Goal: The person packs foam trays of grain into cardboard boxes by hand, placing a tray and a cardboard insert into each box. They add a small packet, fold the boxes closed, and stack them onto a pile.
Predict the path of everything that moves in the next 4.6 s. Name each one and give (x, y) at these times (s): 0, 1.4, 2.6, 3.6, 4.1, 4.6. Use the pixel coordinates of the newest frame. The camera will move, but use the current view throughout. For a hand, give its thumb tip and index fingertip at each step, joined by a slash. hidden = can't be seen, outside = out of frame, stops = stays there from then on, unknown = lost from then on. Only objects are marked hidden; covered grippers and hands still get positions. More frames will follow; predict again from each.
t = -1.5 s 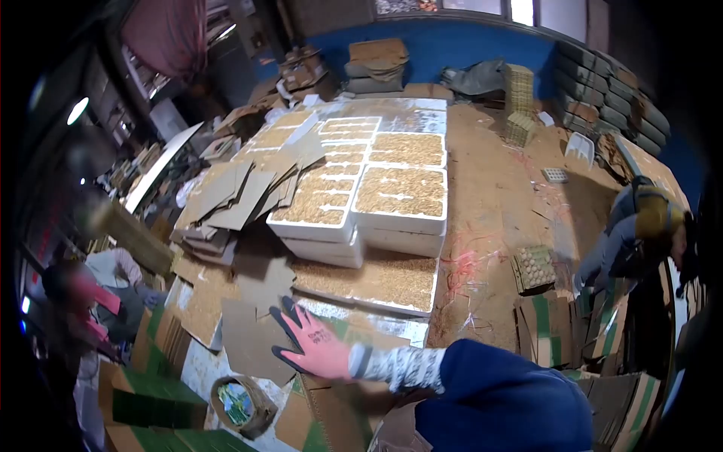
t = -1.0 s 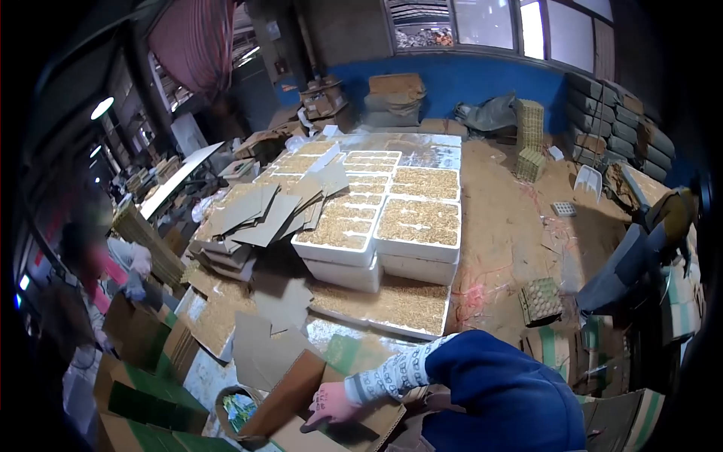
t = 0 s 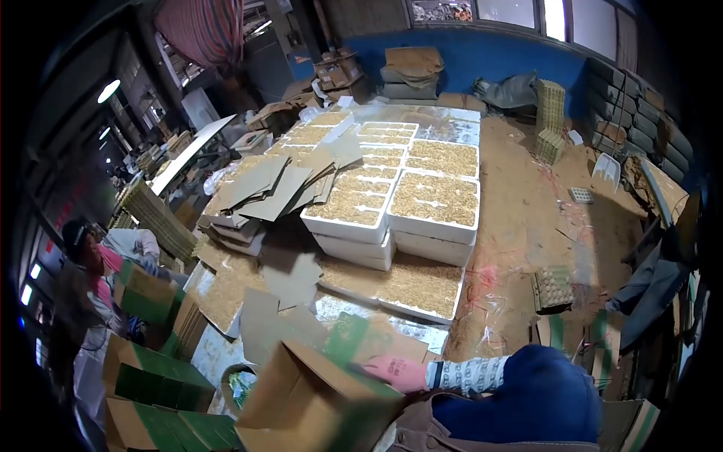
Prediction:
green and brown cardboard box: (316, 405) (306, 436) (317, 412) (321, 421) (337, 409) (170, 355)
white foam tray of grain: (435, 200) (301, 409) (316, 415) hidden hidden hidden
flat cardboard insert sheet: (290, 275) (290, 275) (287, 303) (318, 420) hidden hidden
left hand: (300, 441)/(278, 431) (290, 428)/(289, 422) (242, 402)/(238, 395) outside (310, 447)/(296, 435) outside
right hand: (385, 385)/(365, 368) (331, 384)/(315, 359) (295, 312)/(282, 299) (344, 427)/(317, 423) (348, 385)/(348, 360) (217, 346)/(208, 333)

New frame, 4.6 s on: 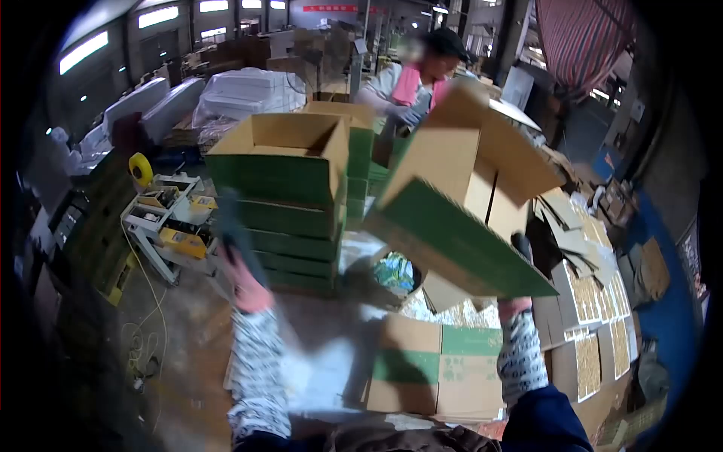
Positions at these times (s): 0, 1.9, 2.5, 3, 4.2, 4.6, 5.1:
green and brown cardboard box: (463, 203) (277, 137) stops
green and brown cardboard box: (435, 367) (419, 370) (444, 381) (426, 347) (428, 351) (435, 351) (418, 379)
white foam tray of grain: (578, 296) (578, 296) (578, 296) (578, 296) (578, 292) (570, 293) (499, 331)
left hand: (237, 245)/(233, 227) (374, 390)/(348, 361) (465, 418)/(456, 394) (453, 381)/(451, 374) (434, 325)/(427, 318) (430, 327)/(429, 322) (420, 330)/(418, 324)
right hand: (510, 257)/(508, 242) (503, 387)/(515, 381) (555, 353)/(575, 342) (471, 372)/(463, 352) (591, 305)/(598, 321) (585, 314)/(593, 315) (538, 345)/(536, 331)

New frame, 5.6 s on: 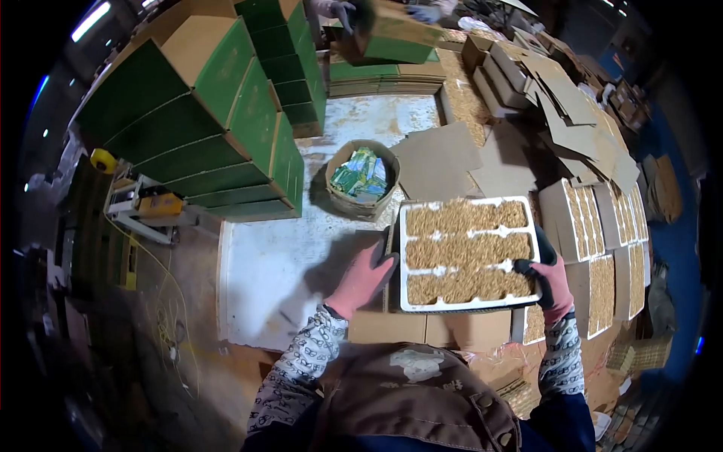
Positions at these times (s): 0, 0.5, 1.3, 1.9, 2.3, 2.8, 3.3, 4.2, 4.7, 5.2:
green and brown cardboard box: (392, 266) (432, 279) (436, 281) (435, 286) (426, 284) (412, 53) (140, 36) stops
green and brown cardboard box: (427, 328) (427, 328) (427, 328) (427, 328) (427, 328) (427, 328) (427, 328) (468, 342) (442, 292) (443, 295)
white foam tray of grain: (467, 253) (425, 282) (425, 282) hidden hidden hidden hidden hidden hidden hidden
flat cardboard insert sheet: (505, 164) (505, 164) (520, 176) (423, 286) (432, 286) hidden hidden hidden hidden hidden
left hand: (389, 260)/(383, 242) (374, 272)/(366, 250) (343, 183)/(348, 163) (365, 299)/(351, 268) (388, 301)/(388, 268) (125, 184)/(138, 147) (103, 139)/(104, 131) (408, 402)/(411, 363) (434, 322)/(420, 312) (402, 314)/(361, 260)
right hand: (529, 262)/(528, 227) (478, 195)/(478, 199) (549, 205)/(553, 187) (467, 326)/(453, 308) (463, 284)/(471, 277) (500, 140)/(489, 118) (183, 7)/(212, 2) (614, 296)/(597, 273) (499, 311)/(513, 268) (517, 207)/(524, 168)

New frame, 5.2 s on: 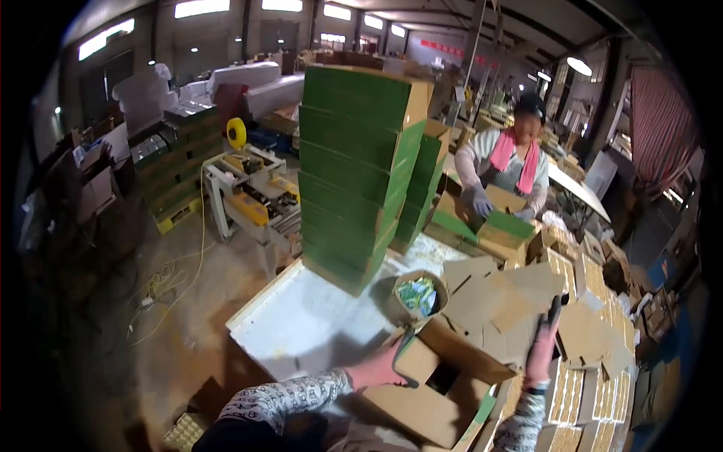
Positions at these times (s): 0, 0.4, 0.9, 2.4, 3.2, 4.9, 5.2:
green and brown cardboard box: (441, 384) (451, 392) (458, 402) (435, 380) (431, 380) (529, 120) (375, 58)
white foam tray of grain: outside outside outside (423, 383) (423, 383) hidden hidden
flat cardboard insert sheet: hidden hidden hidden (486, 301) (526, 313) hidden hidden
left hand: (411, 377)/(405, 331) (402, 354)/(409, 336) (424, 357)/(417, 352) (400, 342)/(399, 328) (418, 292)/(422, 284) (286, 92)/(297, 86) (307, 104)/(311, 91)
right hand: (515, 336)/(528, 316) (467, 430)/(487, 426) outside (489, 350)/(492, 355) (530, 339)/(539, 326) (556, 198)/(544, 183) (428, 84)/(429, 82)

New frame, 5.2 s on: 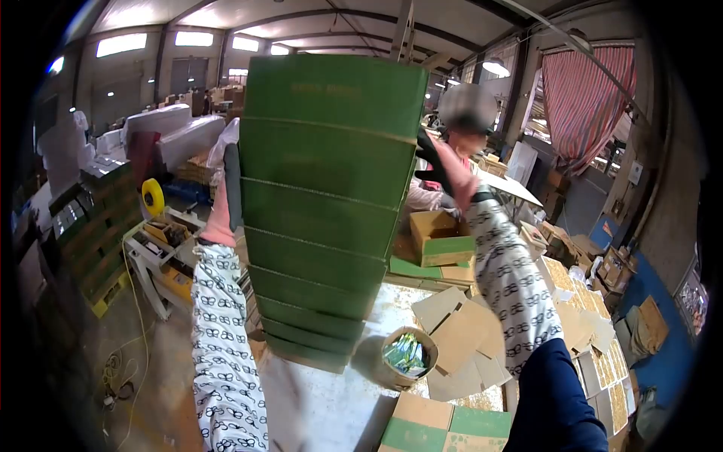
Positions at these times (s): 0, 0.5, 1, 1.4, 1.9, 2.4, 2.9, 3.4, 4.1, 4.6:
green and brown cardboard box: (446, 427) (446, 427) (450, 451) (523, 451) (511, 450) (496, 447) (495, 431) (480, 434) outside (483, 433)
white foam tray of grain: (570, 381) (570, 381) (570, 381) (570, 381) (570, 381) (570, 381) (570, 381) (572, 375) (512, 419) (466, 440)
left hand: (249, 172)/(252, 151) (249, 278)/(231, 256) outside outside outside/(483, 439) (458, 449)/(447, 418) (446, 427)/(435, 424) (446, 416)/(440, 406) (432, 408)/(447, 409) (452, 423)/(447, 411)
right hand: (424, 135)/(413, 128) (490, 324)/(488, 298) outside (575, 423)/(569, 414) (527, 443)/(540, 421) (542, 393)/(545, 377) outside/(524, 446) (576, 383)/(583, 396) (547, 438)/(548, 422) (499, 448)/(513, 426)

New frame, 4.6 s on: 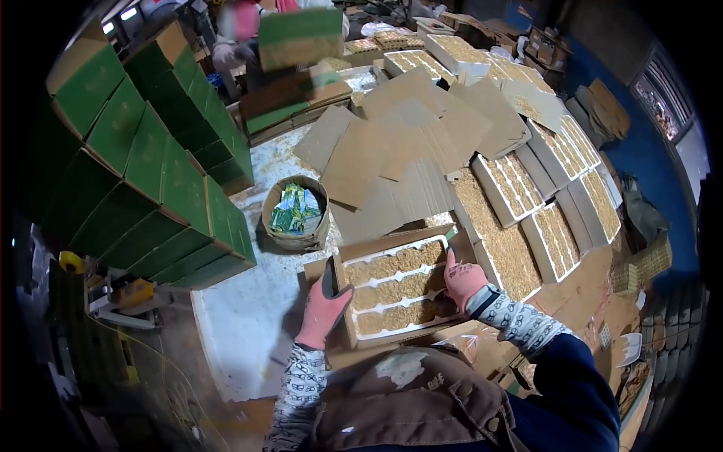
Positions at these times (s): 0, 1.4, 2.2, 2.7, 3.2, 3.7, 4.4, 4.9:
green and brown cardboard box: (398, 288) (407, 341) (402, 301) (387, 272) hidden hidden hidden hidden
flat cardboard insert sheet: (412, 198) (369, 277) (390, 303) (384, 259) hidden hidden hidden hidden
left hand: (350, 286)/(341, 271) (356, 328)/(347, 301) (345, 324)/(336, 304) (329, 282)/(339, 273) unknown
right hand: (449, 288)/(456, 254) (452, 286)/(441, 272) (457, 264)/(454, 235) (439, 252)/(431, 239) unknown

